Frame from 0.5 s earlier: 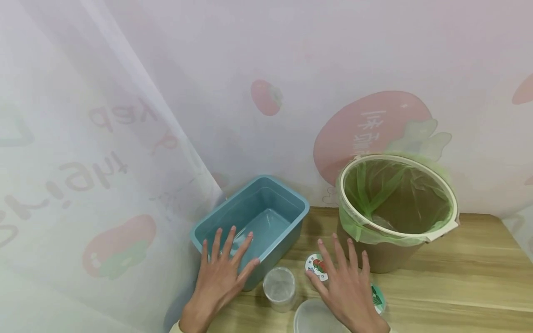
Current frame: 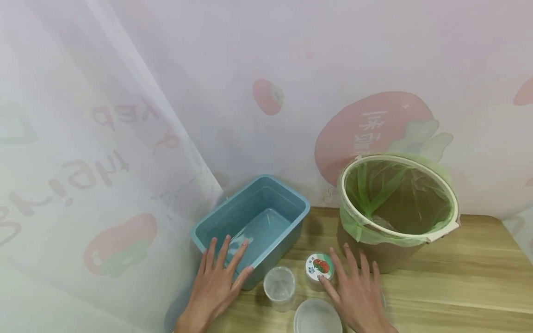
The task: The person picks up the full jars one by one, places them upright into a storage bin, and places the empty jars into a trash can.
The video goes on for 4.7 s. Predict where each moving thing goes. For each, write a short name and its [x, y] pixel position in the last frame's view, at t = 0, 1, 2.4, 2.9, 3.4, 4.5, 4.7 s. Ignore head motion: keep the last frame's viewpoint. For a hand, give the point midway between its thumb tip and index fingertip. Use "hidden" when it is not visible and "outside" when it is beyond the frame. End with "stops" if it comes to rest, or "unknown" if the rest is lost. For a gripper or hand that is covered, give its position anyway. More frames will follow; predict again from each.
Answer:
small jar with green and white lid: [368, 299] [368, 299] [360, 288] [351, 280] [339, 267] [302, 239] [298, 233]
left hand: [240, 254] [232, 261] unknown
right hand: [315, 261] [331, 273] [335, 279] [325, 270] [314, 260] [284, 231] [280, 227]

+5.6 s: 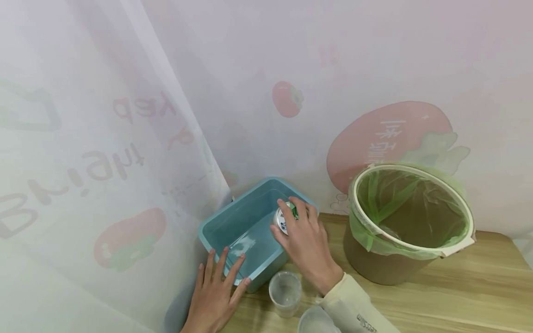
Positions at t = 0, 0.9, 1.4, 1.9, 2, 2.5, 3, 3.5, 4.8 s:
small jar with green and white lid: [286, 219] [270, 220] [269, 225] [266, 231] [266, 233] [264, 238] [262, 243] stops
right hand: [266, 214] [250, 216] [249, 221] [248, 228] [247, 229] [247, 235] [248, 236] [249, 237] [259, 230]

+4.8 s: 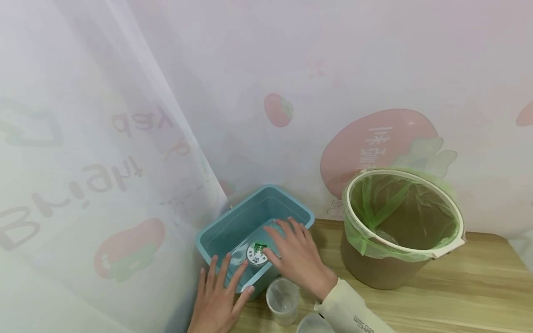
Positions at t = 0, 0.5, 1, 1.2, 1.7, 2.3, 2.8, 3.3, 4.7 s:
wide clear plastic jar: [315, 326] [315, 326] [315, 326] [315, 326] [315, 326] [315, 326] [315, 326] [315, 326] [328, 330]
left hand: [241, 272] [251, 272] [265, 277] [271, 280] [294, 298] [319, 325] outside outside outside
right hand: [255, 237] [273, 238] [308, 238] [324, 238] [354, 237] [378, 240] [394, 240] [401, 240] [400, 244]

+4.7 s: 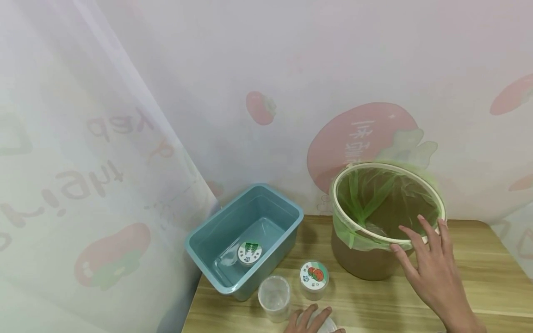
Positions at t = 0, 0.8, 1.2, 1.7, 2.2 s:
wide clear plastic jar: [318, 326] [325, 320] [331, 314] [338, 303] [337, 282]
left hand: outside [338, 328] [345, 323] [349, 311] [347, 282]

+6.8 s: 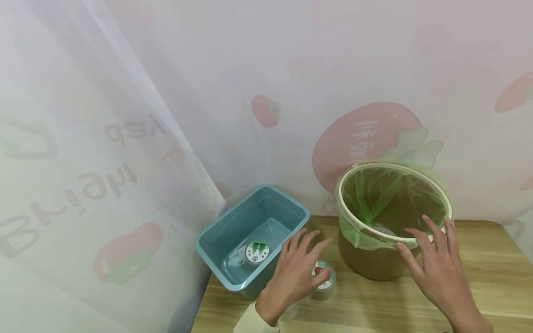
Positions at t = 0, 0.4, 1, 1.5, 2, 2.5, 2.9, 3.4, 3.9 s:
small clear plastic jar: [287, 308] [287, 308] [287, 308] [283, 294] [285, 291] [289, 284] [292, 271] [301, 244] [322, 207]

